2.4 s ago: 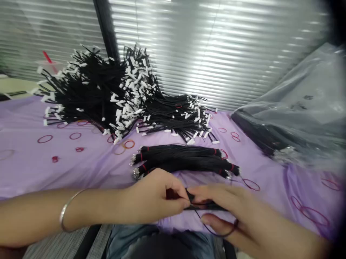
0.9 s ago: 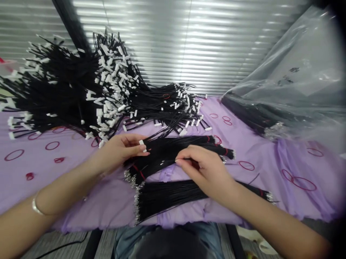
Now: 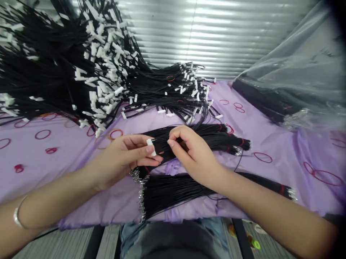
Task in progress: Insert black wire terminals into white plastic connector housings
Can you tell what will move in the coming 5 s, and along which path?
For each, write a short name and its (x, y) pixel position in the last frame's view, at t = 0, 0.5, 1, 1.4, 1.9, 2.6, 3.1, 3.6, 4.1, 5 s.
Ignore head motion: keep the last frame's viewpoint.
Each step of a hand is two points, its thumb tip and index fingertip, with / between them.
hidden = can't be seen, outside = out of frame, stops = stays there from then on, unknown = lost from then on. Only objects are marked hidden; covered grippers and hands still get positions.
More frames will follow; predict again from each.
loose black wires with metal terminals: (181, 142) (184, 149) (183, 150) (181, 152) (180, 154) (181, 154) (179, 154) (171, 156) (181, 158) (173, 159)
black wire harness with white connector: (162, 144) (165, 151) (163, 151) (162, 151) (162, 152) (163, 152) (162, 153) (160, 154) (164, 153) (160, 153)
left hand: (160, 148)/(160, 145) (163, 157)/(163, 150) (161, 157)/(162, 151) (160, 156)/(161, 150) (159, 159)/(162, 154) (159, 158)/(163, 154) (160, 160)/(164, 155) (161, 160)/(166, 155) stops
right hand: (171, 142)/(172, 146) (174, 149)/(179, 160) (173, 150)/(174, 158) (173, 150)/(172, 157) (174, 152)/(173, 155) (173, 154)/(174, 158) (172, 155)/(172, 159) (163, 155)/(162, 157) (174, 160)/(173, 168) (166, 160)/(165, 161)

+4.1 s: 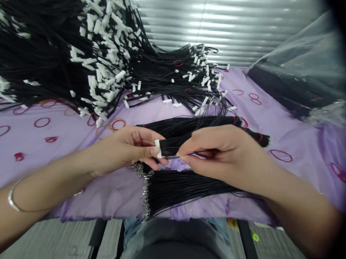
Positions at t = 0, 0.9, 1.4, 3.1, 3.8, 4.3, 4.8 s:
loose black wires with metal terminals: (192, 154) (181, 154) (180, 151) hidden hidden hidden hidden
black wire harness with white connector: (171, 147) (167, 147) (166, 147) (184, 92) hidden hidden hidden
left hand: (169, 155)/(173, 150) (168, 153)/(174, 152) (167, 152)/(172, 151) (150, 89)/(148, 91) (175, 175)/(174, 178) (177, 174)/(177, 180) (146, 159)/(151, 168)
right hand: (183, 155)/(183, 165) (173, 155)/(172, 156) (175, 147)/(171, 153) (220, 97)/(215, 81) (288, 179)/(272, 164) (293, 189)/(280, 177) (288, 190)/(275, 177)

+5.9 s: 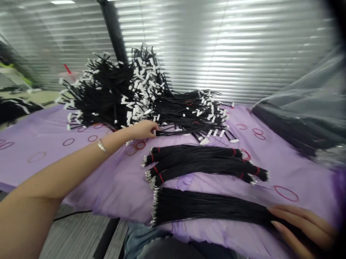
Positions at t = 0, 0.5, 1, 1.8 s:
black wire harness with white connector: (181, 132) (187, 142) (184, 133) (188, 138)
left hand: (158, 135)/(158, 132) (164, 149)/(160, 147) (156, 130)/(159, 122) unknown

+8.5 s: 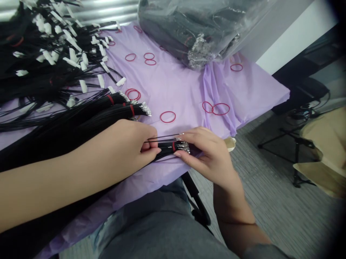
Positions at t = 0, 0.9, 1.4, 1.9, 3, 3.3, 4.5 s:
loose black wires with metal terminals: (154, 140) (169, 138) (155, 131) hidden hidden outside (28, 186)
left hand: (155, 148)/(144, 156) (171, 145)/(163, 152) (173, 132)/(162, 150) unknown
right hand: (174, 153)/(175, 141) (175, 154)/(175, 144) (179, 159)/(184, 132) unknown

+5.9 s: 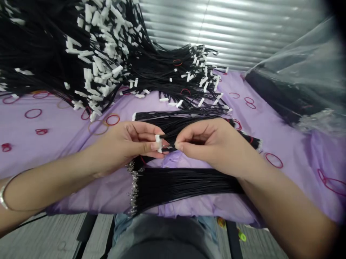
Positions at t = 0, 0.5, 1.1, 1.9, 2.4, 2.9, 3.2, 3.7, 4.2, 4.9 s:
loose black wires with metal terminals: (187, 145) (186, 149) (182, 155) (193, 145) (185, 146) (184, 145) (184, 146) (180, 145) (178, 148) (174, 151)
black wire harness with white connector: (170, 142) (123, 104) (85, 117) (103, 148) hidden hidden hidden hidden hidden hidden
black wire harness with wide white connectors: hidden hidden hidden (175, 107) (170, 141) (168, 141) (168, 140) (169, 137) (169, 143) (166, 145)
left hand: (164, 147)/(165, 135) (108, 79)/(100, 49) (84, 99)/(106, 110) (133, 104)/(131, 97) (165, 147)/(165, 133) (165, 148)/(163, 135) (164, 146)/(163, 134) (158, 145)/(161, 133) (157, 149)/(165, 137) (157, 150)/(164, 140)
right hand: (176, 147)/(176, 151) (167, 153)/(168, 156) (163, 160)/(163, 163) (168, 149)/(169, 152) (170, 146)/(173, 154) (173, 145)/(177, 156) (173, 146)/(177, 157) (173, 146)/(177, 155) (173, 154)/(170, 158) (165, 156)/(165, 161)

